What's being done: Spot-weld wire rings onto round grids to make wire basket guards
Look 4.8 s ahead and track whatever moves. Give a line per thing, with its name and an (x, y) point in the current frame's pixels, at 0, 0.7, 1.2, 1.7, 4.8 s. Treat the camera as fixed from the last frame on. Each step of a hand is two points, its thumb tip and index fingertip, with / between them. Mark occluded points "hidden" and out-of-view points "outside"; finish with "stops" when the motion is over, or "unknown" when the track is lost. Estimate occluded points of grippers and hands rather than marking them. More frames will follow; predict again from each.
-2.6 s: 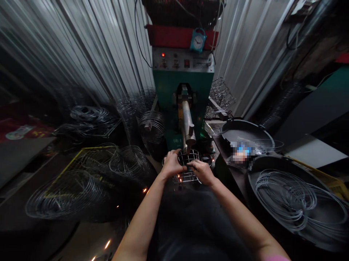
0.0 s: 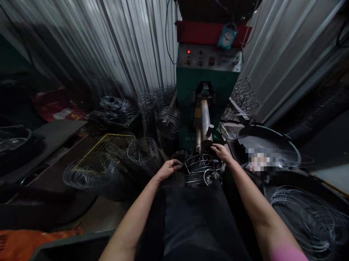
round wire grid basket: (197, 167) (130, 216) (131, 206) hidden hidden
left hand: (182, 167)/(183, 166) (119, 213)/(122, 212) (123, 201)/(126, 199) (142, 220)/(146, 212) (193, 200)/(189, 193)
right hand: (211, 147)/(209, 146) (208, 189)/(207, 186) (204, 191)/(204, 189) (212, 193)/(209, 193) (234, 139)/(234, 143)

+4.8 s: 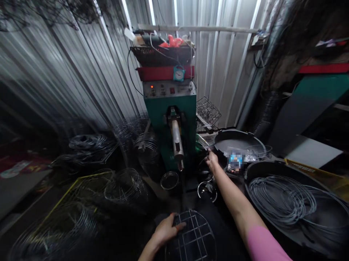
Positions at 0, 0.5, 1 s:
left hand: (182, 224)/(178, 218) (182, 224)/(178, 212) (171, 206)/(168, 197)

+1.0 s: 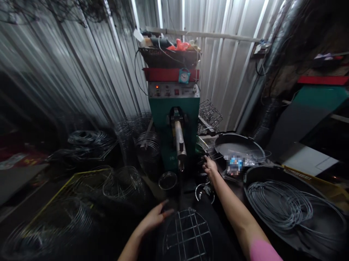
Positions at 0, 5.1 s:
round wire grid basket: (187, 237) (188, 250)
left hand: (171, 205)/(168, 196) (165, 243)/(166, 241)
right hand: (204, 153)/(206, 157) (237, 172)/(231, 166)

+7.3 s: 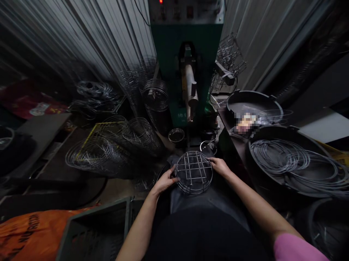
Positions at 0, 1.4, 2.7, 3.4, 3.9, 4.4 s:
thin wire ring: hidden hidden hidden (173, 147) (188, 147) (191, 152)
left hand: (180, 179)/(177, 164) (180, 163)/(180, 159) (183, 182)/(179, 160) (151, 146)/(155, 146) (170, 155)/(170, 149) (174, 152)/(176, 146)
right hand: (210, 162)/(205, 158) (212, 166)/(209, 159) (210, 163)/(206, 159) (199, 164)/(193, 161) (205, 155)/(201, 154) (211, 150)/(207, 148)

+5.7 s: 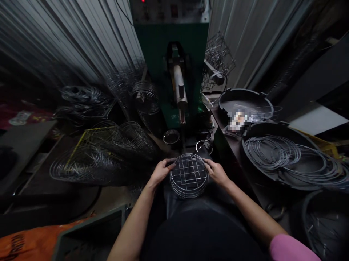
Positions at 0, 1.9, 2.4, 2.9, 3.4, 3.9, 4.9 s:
round wire grid basket: (189, 175) (191, 154) (191, 154) (189, 169) (188, 172) (185, 175) (185, 148)
right hand: (205, 164)/(200, 159) (225, 78)/(223, 74) (227, 77)/(224, 77) (219, 138)/(218, 135) (220, 159)/(219, 157) (221, 156)/(219, 155) (202, 159)/(199, 150)

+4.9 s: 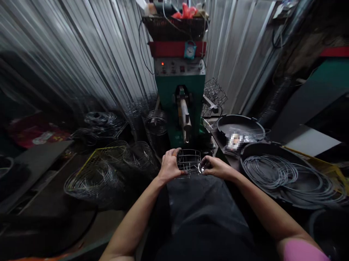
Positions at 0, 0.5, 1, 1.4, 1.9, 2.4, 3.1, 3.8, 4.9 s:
round wire grid basket: (189, 164) (191, 161) (191, 163) (189, 160) (187, 156) (187, 153) (186, 146) (184, 147) (190, 171)
left hand: (186, 173)/(182, 149) (190, 167)/(184, 148) (191, 167)/(184, 149) (188, 163)/(182, 147) (186, 159)/(181, 144) (185, 155)/(179, 141) (184, 148)/(175, 137) (180, 152)/(168, 144) (189, 173)/(185, 155)
right hand: (203, 172)/(200, 165) (196, 160)/(192, 160) (196, 161)/(191, 161) (194, 161)/(189, 160) (191, 157)/(188, 157) (188, 151)/(186, 151) (203, 163)/(200, 164) (212, 184)/(208, 182) (193, 173)/(188, 170)

